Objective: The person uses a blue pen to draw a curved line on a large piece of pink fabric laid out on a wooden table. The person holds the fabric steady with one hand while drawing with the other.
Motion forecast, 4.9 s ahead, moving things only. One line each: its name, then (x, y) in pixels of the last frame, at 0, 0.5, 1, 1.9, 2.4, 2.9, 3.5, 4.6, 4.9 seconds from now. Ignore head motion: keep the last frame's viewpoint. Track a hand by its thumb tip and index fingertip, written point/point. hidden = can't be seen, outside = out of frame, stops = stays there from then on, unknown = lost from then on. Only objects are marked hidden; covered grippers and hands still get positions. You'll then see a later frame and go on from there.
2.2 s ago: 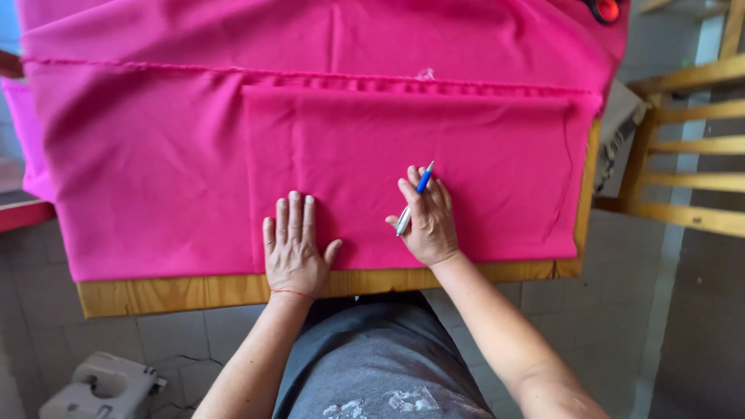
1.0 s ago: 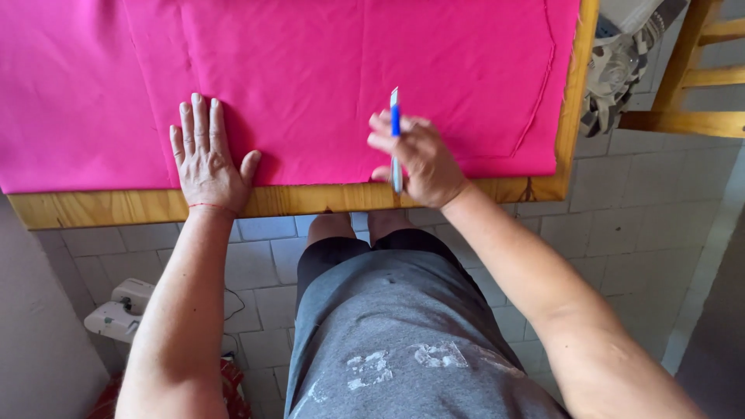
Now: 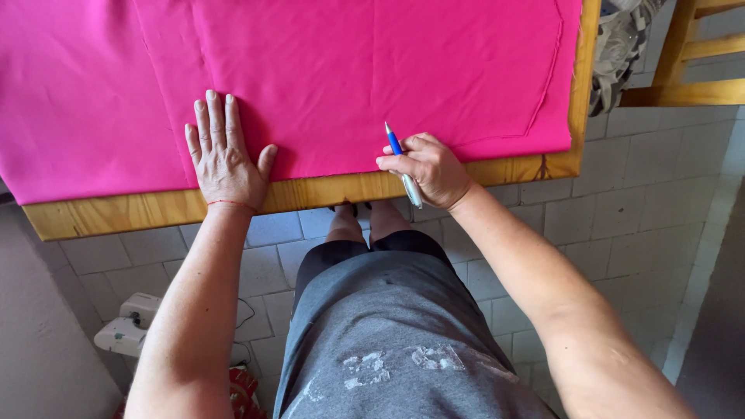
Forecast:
blue and silver pen: (403, 165) (405, 175) (406, 176) (412, 169) (430, 180) (426, 181) stops
left hand: (278, 150)/(230, 99) (283, 154)/(227, 98) (286, 155)/(265, 116) (372, 201)/(382, 171) stops
right hand: (390, 162)/(379, 165) (396, 169)/(378, 168) (394, 172)/(384, 171) (399, 172)/(385, 166) (411, 171)/(405, 166) (404, 175)/(405, 173) stops

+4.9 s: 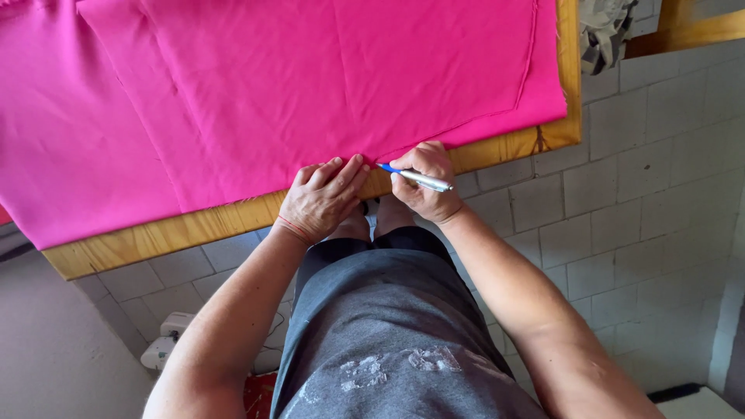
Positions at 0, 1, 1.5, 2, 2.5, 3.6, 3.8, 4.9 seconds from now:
blue and silver pen: (414, 176) (415, 175) (419, 174) (427, 170) (417, 176) (430, 169) (436, 167) (447, 163)
right hand: (394, 171)/(394, 169) (397, 169)/(395, 167) (400, 167)/(401, 166) (406, 165)/(408, 161) (399, 168)/(398, 166) (410, 164)/(412, 159) (414, 163)/(415, 158) (426, 159)/(429, 155)

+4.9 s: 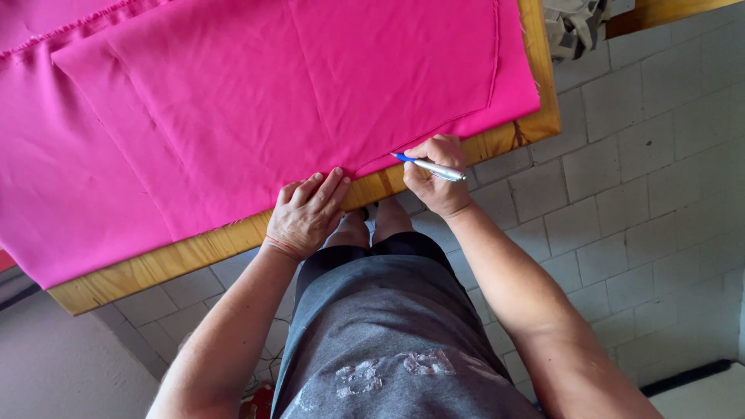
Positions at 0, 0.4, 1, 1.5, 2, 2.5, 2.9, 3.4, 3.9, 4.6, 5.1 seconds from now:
blue and silver pen: (428, 165) (442, 161) (449, 158) (454, 155) (438, 158) (436, 156) (436, 159) (452, 176) (447, 168) (450, 166) (453, 165)
left hand: (344, 210)/(350, 180) (344, 209)/(350, 180) (344, 210)/(350, 180) (344, 210)/(350, 180) (352, 219)/(349, 179) (352, 170)/(354, 158) (398, 158)/(419, 108) (396, 157)/(423, 114) stops
right hand: (408, 163)/(409, 159) (420, 156)/(421, 154) (427, 154)/(429, 151) (433, 150)/(433, 144) (422, 153)/(413, 129) (422, 152)/(412, 129) (419, 157)/(410, 135) (434, 162)/(436, 148) (426, 155)/(428, 149) (430, 154)/(431, 148) (433, 151)/(435, 144)

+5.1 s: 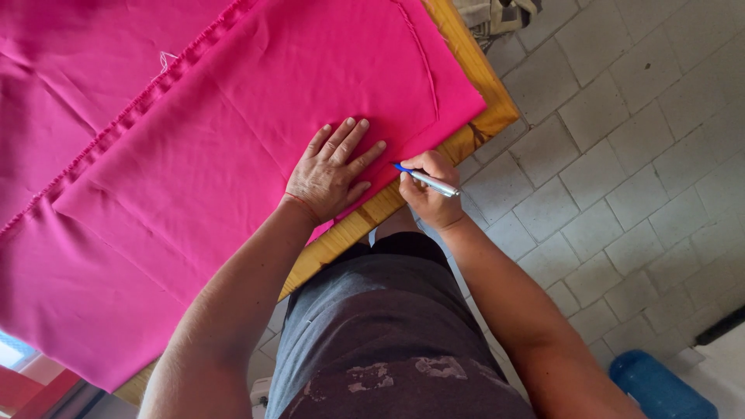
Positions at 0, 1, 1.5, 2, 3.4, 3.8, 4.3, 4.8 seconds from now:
blue and silver pen: (426, 179) (433, 170) (441, 165) (435, 169) (447, 158) (453, 155) (461, 151) (464, 149)
right hand: (403, 172)/(403, 165) (413, 164)/(412, 155) (420, 159)/(419, 151) (413, 163)/(412, 155) (428, 152)/(427, 143) (431, 147)/(431, 139) (439, 144)/(438, 137) (443, 143)/(443, 135)

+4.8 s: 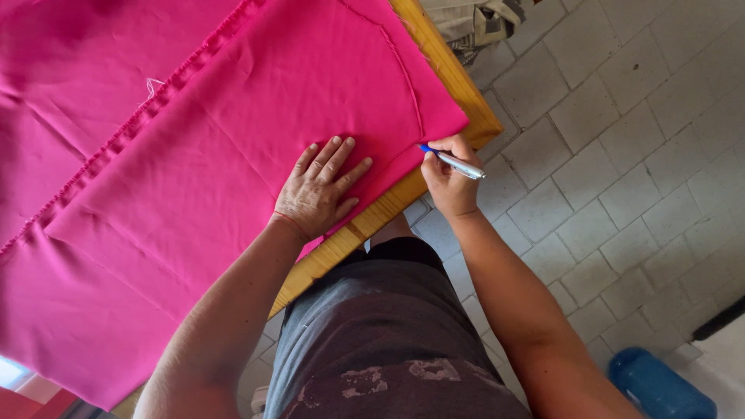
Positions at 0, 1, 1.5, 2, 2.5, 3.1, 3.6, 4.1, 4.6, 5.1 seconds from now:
blue and silver pen: (452, 161) (459, 156) (473, 152) (422, 168) (427, 164) (441, 148) (475, 89) (470, 106) stops
left hand: (360, 198)/(371, 162) (360, 199)/(370, 162) (359, 199)/(370, 162) (359, 204)/(370, 161) (399, 195)/(399, 145) (435, 169)/(412, 142) (459, 175)/(421, 139) stops
right hand: (431, 155)/(430, 148) (439, 149)/(439, 142) (452, 141)/(452, 134) (408, 159)/(399, 142) (410, 158)/(403, 144) (429, 151)/(412, 140) (452, 107)/(440, 102) (446, 124)/(438, 120) stops

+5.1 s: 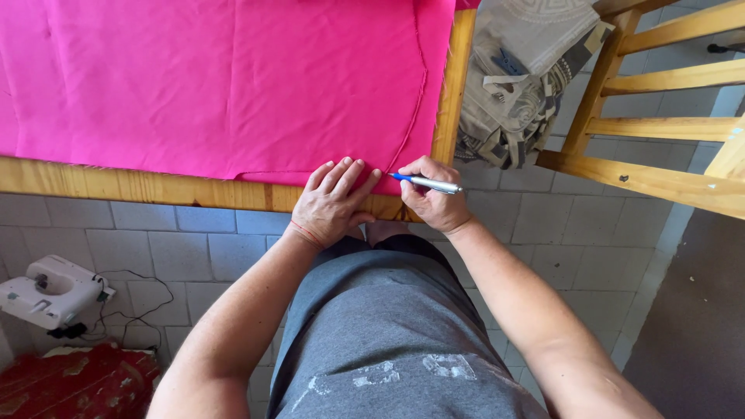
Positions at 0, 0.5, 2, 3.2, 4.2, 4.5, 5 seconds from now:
blue and silver pen: (425, 182) (432, 175) (433, 170) (437, 166) (422, 179) (425, 175) (434, 170)
right hand: (402, 178)/(399, 170) (409, 174)/(406, 166) (412, 169)/(408, 162) (414, 166)/(410, 158) (400, 180)/(396, 170) (404, 176)/(400, 167) (411, 170)/(407, 161)

